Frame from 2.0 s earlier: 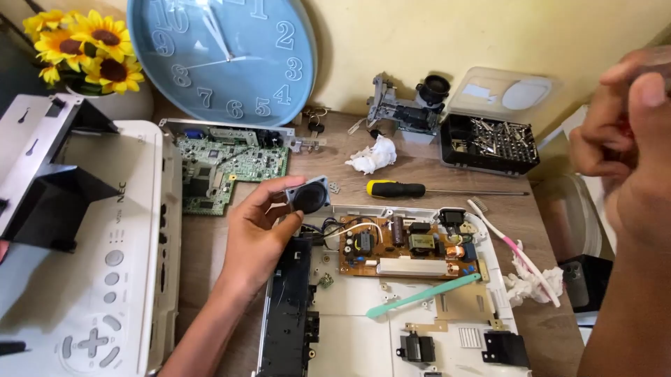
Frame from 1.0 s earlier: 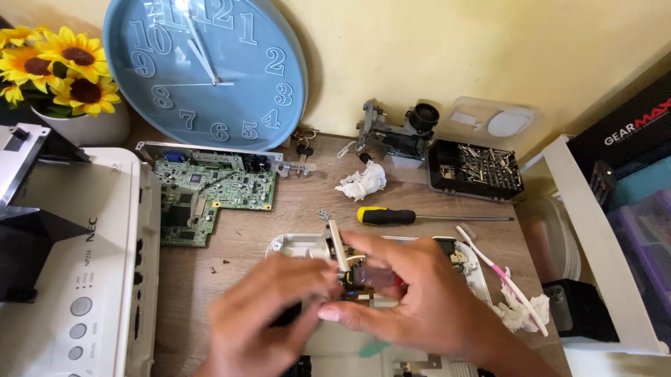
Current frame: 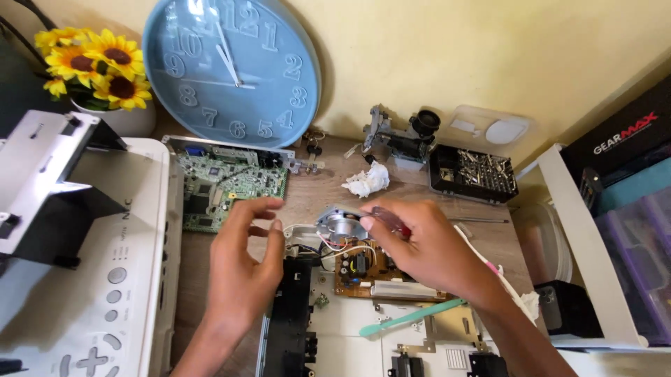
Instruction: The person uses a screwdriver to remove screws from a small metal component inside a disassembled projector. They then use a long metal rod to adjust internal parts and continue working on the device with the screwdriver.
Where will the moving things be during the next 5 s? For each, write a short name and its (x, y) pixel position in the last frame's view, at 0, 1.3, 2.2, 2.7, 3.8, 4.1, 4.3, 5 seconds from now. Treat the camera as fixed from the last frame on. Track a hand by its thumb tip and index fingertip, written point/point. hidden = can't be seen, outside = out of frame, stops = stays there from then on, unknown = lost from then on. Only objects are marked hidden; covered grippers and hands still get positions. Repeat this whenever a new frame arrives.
small speaker with metal bracket: (343, 224) (314, 223) (298, 235) (300, 232) (309, 243) (310, 246) (316, 230) (319, 193)
screwdriver with translucent red handle: (392, 222) (357, 208) (325, 238) (331, 232) (341, 256) (340, 257) (364, 242) (361, 195)
left hand: (276, 226)/(282, 205) (285, 242)/(295, 241) (279, 230)/(286, 224) (284, 236)/(287, 229) (281, 248)/(289, 245) (283, 250)/(290, 247) (280, 232)/(294, 229) (325, 252)/(319, 221)
right hand: (366, 224)/(353, 222) (327, 219)/(318, 201) (314, 236)/(302, 228) (315, 236)/(304, 220) (322, 250)/(324, 253) (325, 249)/(325, 255) (339, 243)/(335, 227) (327, 204)/(330, 196)

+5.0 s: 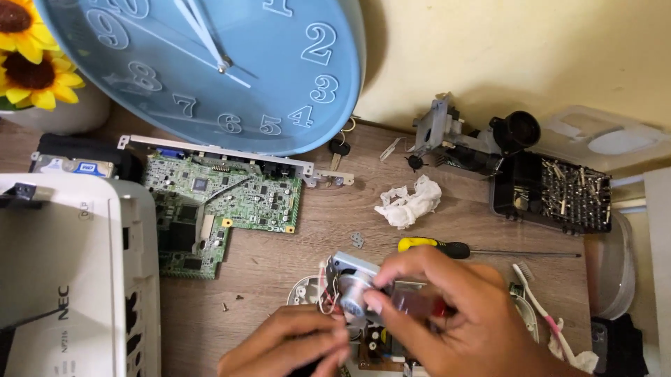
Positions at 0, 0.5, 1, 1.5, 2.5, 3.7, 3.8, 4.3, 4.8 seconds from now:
small speaker with metal bracket: (355, 285) (323, 301) (318, 306) (322, 305) (330, 296) (334, 314) (337, 320) (336, 315) (334, 299)
screwdriver with translucent red handle: (421, 305) (371, 294) (350, 301) (358, 303) (374, 290) (379, 282) (379, 286) (409, 311) (373, 311)
left hand: (356, 353)/(352, 325) (292, 300)/(301, 282) (289, 297)/(303, 279) (285, 297)/(301, 280) (286, 301)/(304, 281) (364, 358)/(349, 330) (352, 357)/(342, 323) (301, 328)/(312, 295) (303, 303)/(310, 267)
right hand: (366, 308)/(373, 294) (336, 307)/(331, 288) (321, 312)/(312, 296) (328, 313)/(315, 296) (342, 305)/(335, 280) (345, 290)/(336, 288) (338, 287)/(371, 327) (359, 327)/(357, 315) (353, 316)/(361, 313)

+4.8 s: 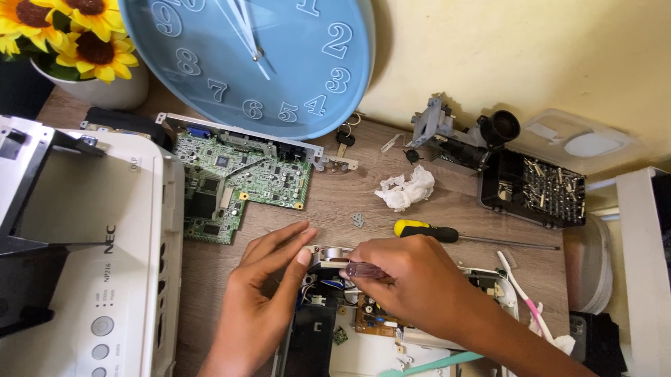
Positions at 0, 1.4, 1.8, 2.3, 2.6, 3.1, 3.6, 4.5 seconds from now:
small speaker with metal bracket: (333, 258) (337, 263) (332, 262) (332, 263) (333, 262) (348, 258) (365, 264) (336, 268)
screwdriver with translucent red handle: (367, 271) (375, 284) (365, 289) (365, 288) (366, 290) (401, 272) (429, 287) (364, 276)
left hand: (307, 257)/(314, 229) (311, 257)/(313, 250) (307, 255)/(308, 250) (295, 249)/(305, 251) (285, 245)/(306, 250) (313, 263)/(316, 257) (364, 313)/(358, 302) (293, 259)/(303, 245)
right hand: (350, 276)/(357, 273) (363, 287)/(369, 278) (354, 287)/(361, 281) (354, 287)/(357, 279) (357, 286)/(353, 279) (372, 273)/(369, 257) (381, 286)/(381, 229) (346, 275)/(331, 258)

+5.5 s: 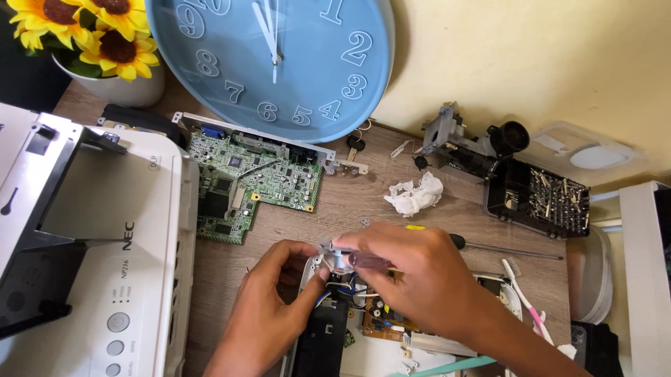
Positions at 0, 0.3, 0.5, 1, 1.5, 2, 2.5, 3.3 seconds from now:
small speaker with metal bracket: (340, 261) (335, 268) (333, 268) (338, 268) (346, 268) (345, 257) (353, 264) (354, 259)
screwdriver with translucent red handle: (372, 262) (366, 273) (362, 273) (366, 270) (381, 268) (408, 259) (392, 268) (397, 270)
left hand: (323, 273)/(319, 258) (310, 271)/(314, 254) (303, 266)/(305, 250) (314, 265)/(316, 262) (310, 261)/(315, 261) (315, 263)/(324, 243) (324, 269)/(340, 247) (345, 305)/(343, 296)
right hand: (357, 262)/(337, 245) (351, 274)/(334, 258) (344, 275)/(329, 261) (349, 273)/(337, 261) (359, 279)/(341, 252) (380, 266)/(364, 242) (370, 272)/(370, 255) (376, 267)/(375, 254)

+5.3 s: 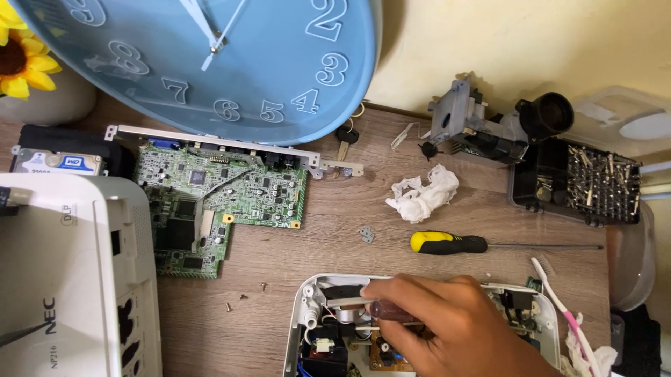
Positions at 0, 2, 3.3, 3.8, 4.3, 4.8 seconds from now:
small speaker with metal bracket: (347, 307) (356, 274) (448, 311) (464, 302) (439, 300) (404, 356)
screwdriver with translucent red handle: (393, 311) (432, 282) (565, 289) (580, 281) (540, 286) (489, 316)
right hand: (378, 315)/(368, 298) (393, 286)/(389, 275) (490, 313)/(468, 295) (498, 306)/(477, 288) (485, 310)/(473, 297) (444, 330)/(434, 326)

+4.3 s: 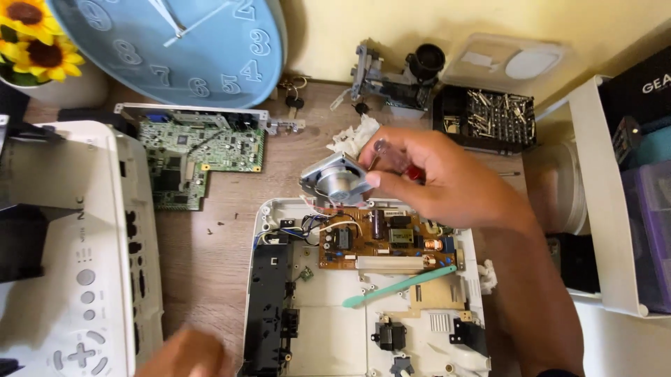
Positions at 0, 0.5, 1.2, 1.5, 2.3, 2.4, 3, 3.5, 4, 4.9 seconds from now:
small speaker with metal bracket: (337, 181) (308, 210) (298, 210) (300, 221) (303, 215) (309, 207) (306, 201) (289, 211) stops
screwdriver with translucent red handle: (398, 161) (366, 184) (356, 193) (353, 208) (359, 189) (364, 182) (362, 183) (332, 209) (330, 219) (331, 217)
left hand: (240, 345)/(246, 358) (295, 258)/(284, 219) (266, 235)/(277, 196) (273, 208)/(298, 191) (269, 201)/(298, 193) (270, 211)/(290, 195) (273, 216)/(275, 202) (263, 206)/(257, 188) (260, 212)/(263, 199) (262, 208)/(268, 196)
right hand: (365, 182)/(362, 179) (338, 197)/(333, 197) (321, 221)/(324, 219) (310, 251)/(335, 233) (321, 213)/(316, 205) (325, 205)/(321, 193) (320, 205)/(329, 199) (303, 222)/(315, 235) (303, 231)/(308, 228) (313, 222)/(307, 218)

